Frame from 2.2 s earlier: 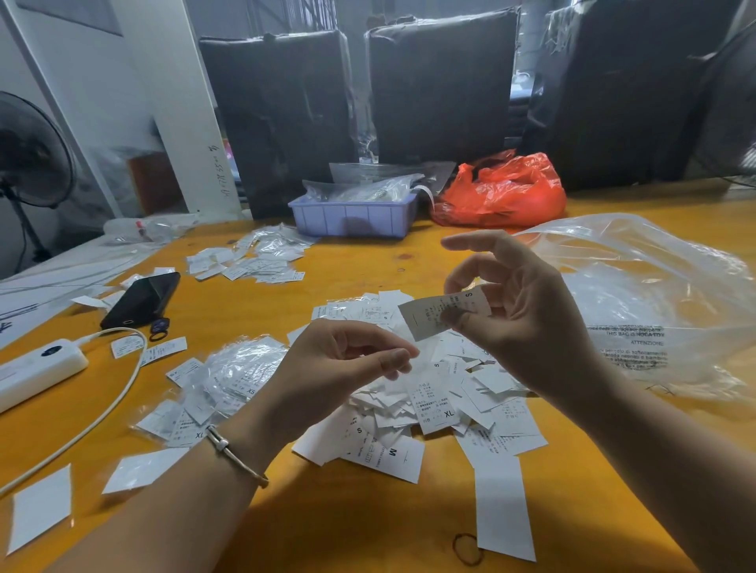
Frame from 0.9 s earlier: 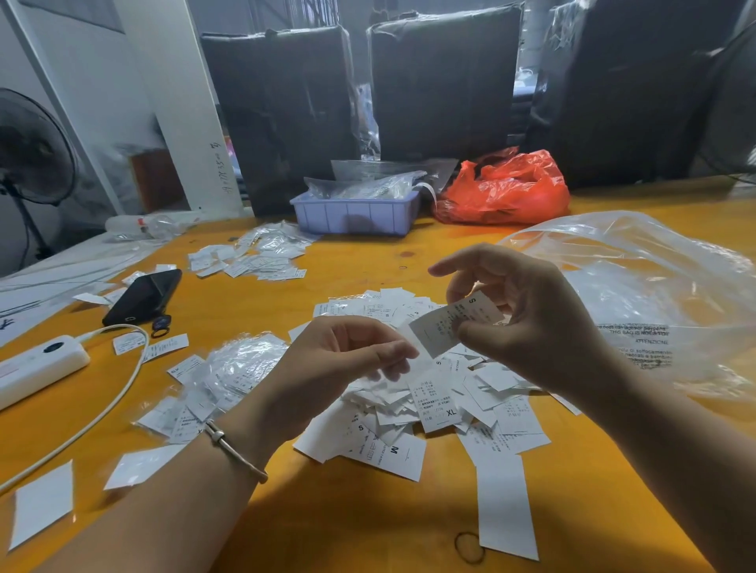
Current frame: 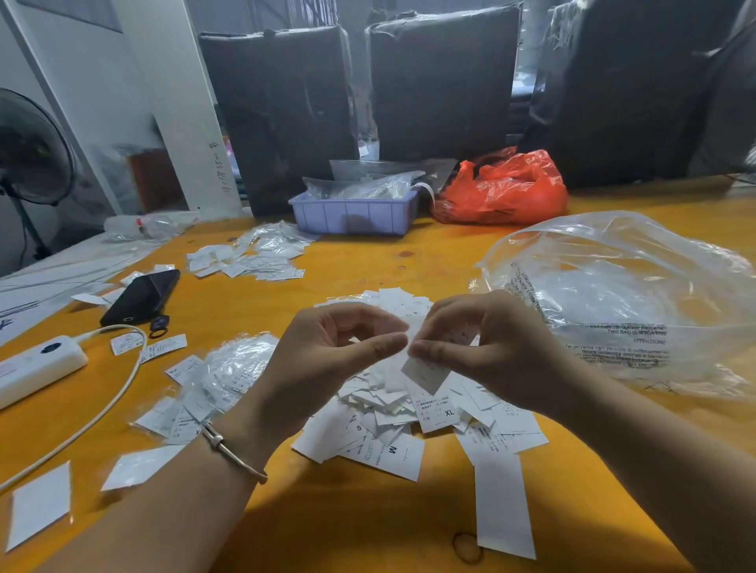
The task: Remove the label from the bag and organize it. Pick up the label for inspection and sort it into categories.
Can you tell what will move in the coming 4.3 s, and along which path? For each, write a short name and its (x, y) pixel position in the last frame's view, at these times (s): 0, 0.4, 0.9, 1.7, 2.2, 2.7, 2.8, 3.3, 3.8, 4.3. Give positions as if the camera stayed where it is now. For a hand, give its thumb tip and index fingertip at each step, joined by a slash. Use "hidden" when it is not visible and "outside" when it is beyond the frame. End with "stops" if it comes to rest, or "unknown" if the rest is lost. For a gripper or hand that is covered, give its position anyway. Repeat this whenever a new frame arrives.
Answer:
white size S label: (430, 367) (457, 278) (447, 301) (433, 330) (396, 340) (380, 374) (379, 375) (337, 341) hidden hidden
small clear plastic sleeve: (399, 352) (399, 350) (401, 352) (398, 359) (389, 352) (378, 376) (376, 377) (334, 343) (275, 368) hidden
left hand: (409, 341)/(407, 329) (402, 339)/(401, 329) (405, 341)/(403, 331) (409, 348)/(411, 345) (400, 334)/(405, 333) (407, 340)/(404, 341) (406, 339)/(405, 340) (333, 313)/(345, 302) (261, 333)/(277, 334) (340, 316)/(348, 310)
right hand: (410, 349)/(412, 356) (446, 285)/(448, 212) (441, 305)/(427, 240) (419, 340)/(403, 290) (423, 318)/(414, 291) (408, 342)/(399, 319) (408, 347)/(403, 310) (471, 289)/(467, 274) (533, 316)/(553, 300) (577, 270)/(561, 271)

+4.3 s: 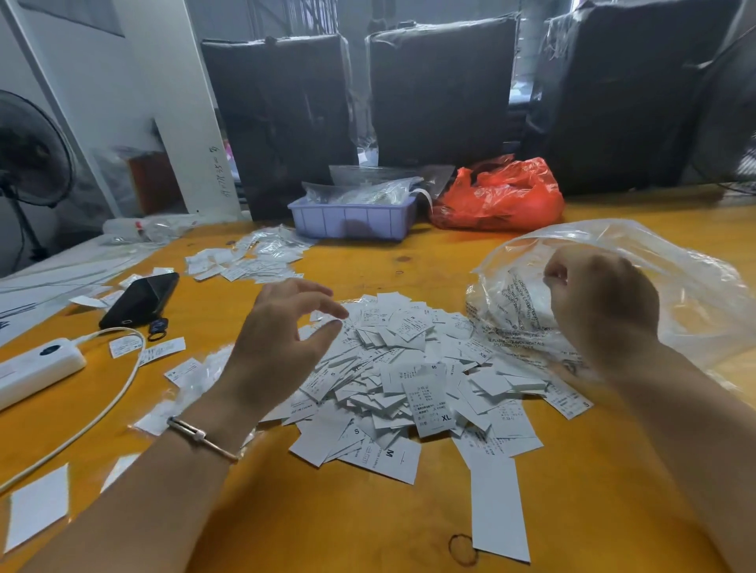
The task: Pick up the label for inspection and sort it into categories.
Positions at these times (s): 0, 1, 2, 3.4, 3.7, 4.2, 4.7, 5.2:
white size XL label: (429, 404) (429, 404) (450, 332) (413, 320) (415, 328) (418, 346) (404, 352) (394, 382)
small clear plastic sleeve: (543, 289) (383, 338) (392, 338) (400, 362) (401, 364) (403, 372) (399, 367) (392, 383)
left hand: (339, 321)/(346, 315) (389, 342)/(370, 356) (383, 336)/(388, 333) (413, 373)/(414, 364) (411, 369)/(410, 369) (411, 369)/(408, 377) (405, 363)/(408, 356) (409, 354)/(402, 363)
right hand: (572, 277)/(556, 278) (424, 376)/(419, 346) (455, 311)/(430, 299) (414, 313)/(415, 263) (416, 320)/(410, 291) (411, 340)/(397, 315) (425, 325)/(408, 320) (400, 349)/(397, 341)

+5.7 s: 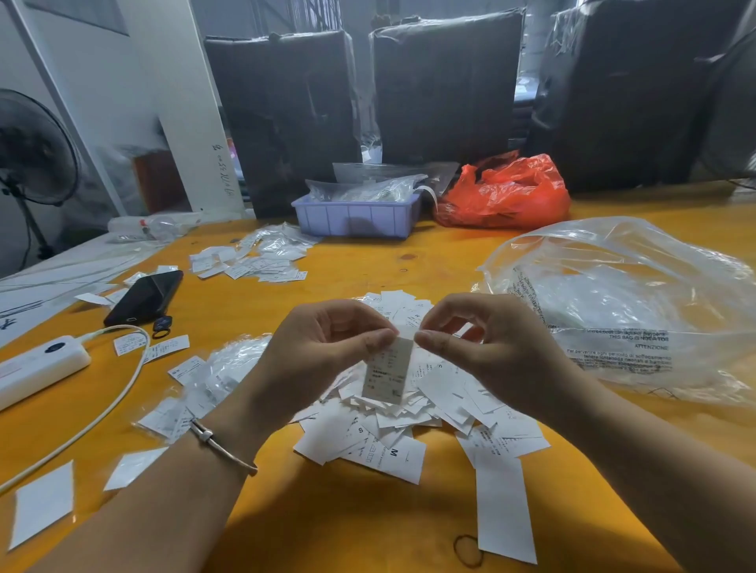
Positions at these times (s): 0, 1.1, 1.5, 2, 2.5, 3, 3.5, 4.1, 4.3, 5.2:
white printed size label: (438, 385) (438, 385) (438, 385) (438, 385) (438, 385) (438, 385) (439, 387) (439, 342) (443, 322) (436, 298)
small clear plastic sleeve: hidden hidden hidden (519, 286) (413, 335) (415, 331) (376, 316) (400, 335) (400, 332) (412, 348)
left hand: (389, 336)/(394, 337) (319, 320)/(320, 310) (376, 352)/(386, 348) (382, 358)/(390, 356) (407, 352)/(409, 350) (403, 346)/(400, 344) (391, 333)/(383, 340) (396, 333)/(399, 343) (393, 340)/(391, 340) (406, 353)/(403, 350)
right hand: (413, 331)/(418, 338) (572, 309)/(573, 288) (566, 292)/(569, 301) (523, 264)/(518, 259) (421, 341)/(418, 308) (432, 342)/(429, 310) (424, 373)/(453, 360) (451, 324)/(454, 339) (448, 322)/(469, 320) (437, 312)/(447, 248)

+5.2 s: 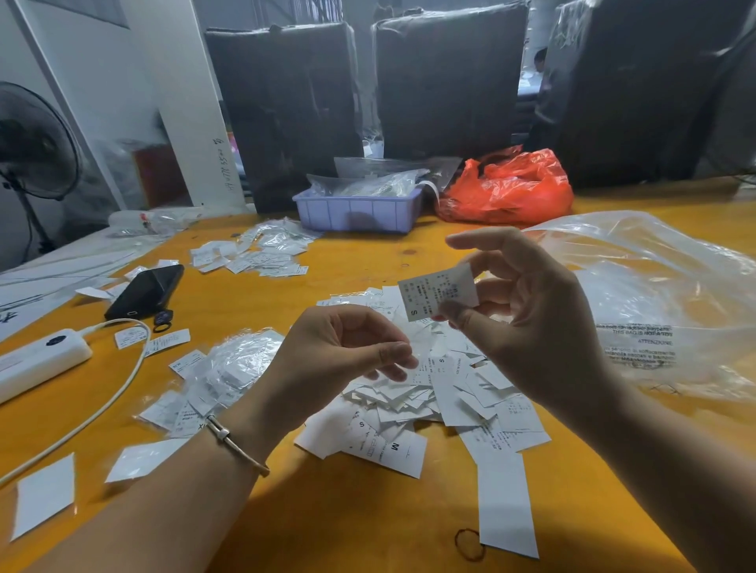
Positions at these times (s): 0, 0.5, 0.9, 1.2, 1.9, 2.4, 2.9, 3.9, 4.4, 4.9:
white printed size label: (438, 292) (449, 288) (445, 293) (451, 287) (455, 283) (444, 294) (434, 309) (451, 289) (434, 313) (409, 318)
small clear plastic sleeve: (413, 343) (409, 328) (409, 329) (411, 330) (412, 329) (410, 332) (409, 339) (407, 332) (401, 338) (396, 335)
left hand: (408, 348)/(405, 345) (401, 335)/(398, 335) (404, 338)/(401, 335) (404, 338)/(398, 335) (402, 338)/(399, 334) (402, 335)/(397, 334) (402, 337)/(399, 333) (396, 332)/(397, 321) stops
right hand: (440, 306)/(450, 241) (452, 303)/(453, 247) (451, 305)/(443, 255) (455, 297)/(453, 250) (458, 292)/(457, 247) (452, 303)/(445, 259) (440, 317)/(430, 275) (459, 298)/(445, 242) (443, 312)/(421, 270) (436, 308)/(423, 282)

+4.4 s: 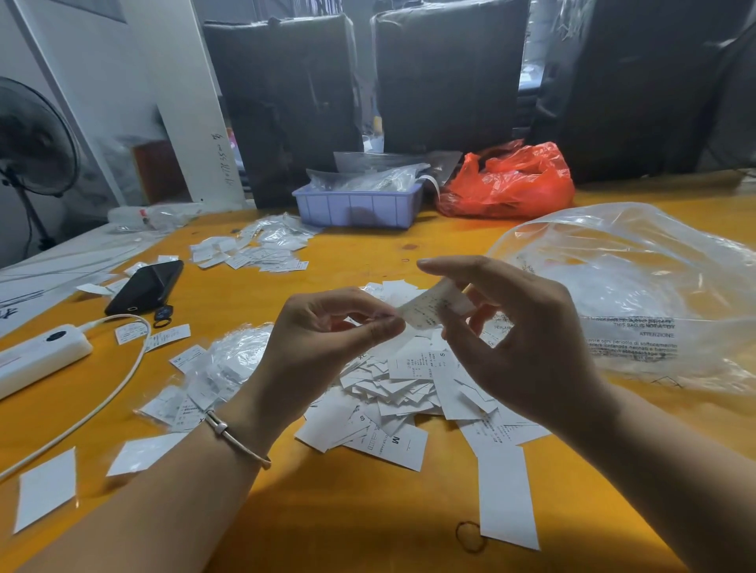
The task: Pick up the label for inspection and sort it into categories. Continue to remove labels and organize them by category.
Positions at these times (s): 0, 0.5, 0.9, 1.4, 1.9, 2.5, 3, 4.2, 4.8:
white printed size label: (435, 305) (409, 311) (385, 338) (409, 351) hidden hidden hidden hidden hidden
small clear plastic sleeve: (402, 331) (396, 328) (383, 342) (409, 353) (285, 357) hidden hidden hidden hidden
small clear plastic sleeve: hidden hidden hidden hidden hidden hidden hidden (478, 248) (410, 309)
left hand: (400, 324)/(402, 318) (398, 321)/(400, 317) (399, 317)/(402, 316) (398, 324)/(401, 325) (279, 327)/(274, 330) (317, 299)/(320, 287) (358, 330)/(366, 327) (381, 335)/(384, 330) (378, 308)/(382, 315)
right hand: (444, 305)/(421, 262) (437, 301)/(423, 274) (407, 327)/(404, 288) (427, 313)/(416, 277) (435, 312)/(423, 279) (438, 325)/(434, 327) (581, 305)/(579, 285) (498, 253)/(497, 244) (444, 312)/(446, 307)

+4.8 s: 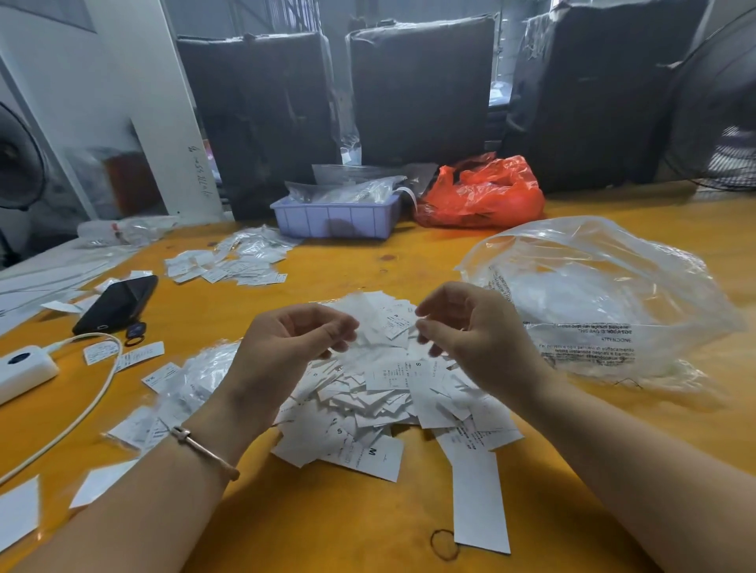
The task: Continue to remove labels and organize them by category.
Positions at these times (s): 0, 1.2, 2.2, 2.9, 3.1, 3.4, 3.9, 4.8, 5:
white printed size S label: (397, 375) (444, 274) (402, 328) (422, 299) (452, 260) (419, 288) (413, 300) (401, 342) (401, 339)
small clear plastic sleeve: (384, 321) (383, 330) (390, 373) (386, 340) (387, 330) (386, 336) (386, 342) (391, 360) (388, 358)
left hand: (351, 321)/(357, 328) (361, 328)/(372, 320) (395, 381)/(387, 373) (377, 347)/(379, 340) (377, 348)/(377, 340) (383, 354)/(382, 341) (383, 357)/(382, 345) (388, 367)/(387, 359) (386, 358)/(388, 354)
right hand: (417, 322)/(419, 318) (437, 290)/(453, 213) (386, 341)/(396, 348) (419, 298)/(409, 290) (445, 269)/(466, 197) (413, 293)/(435, 214) (413, 298)/(413, 247) (407, 320)/(384, 321) (407, 308)/(395, 301)

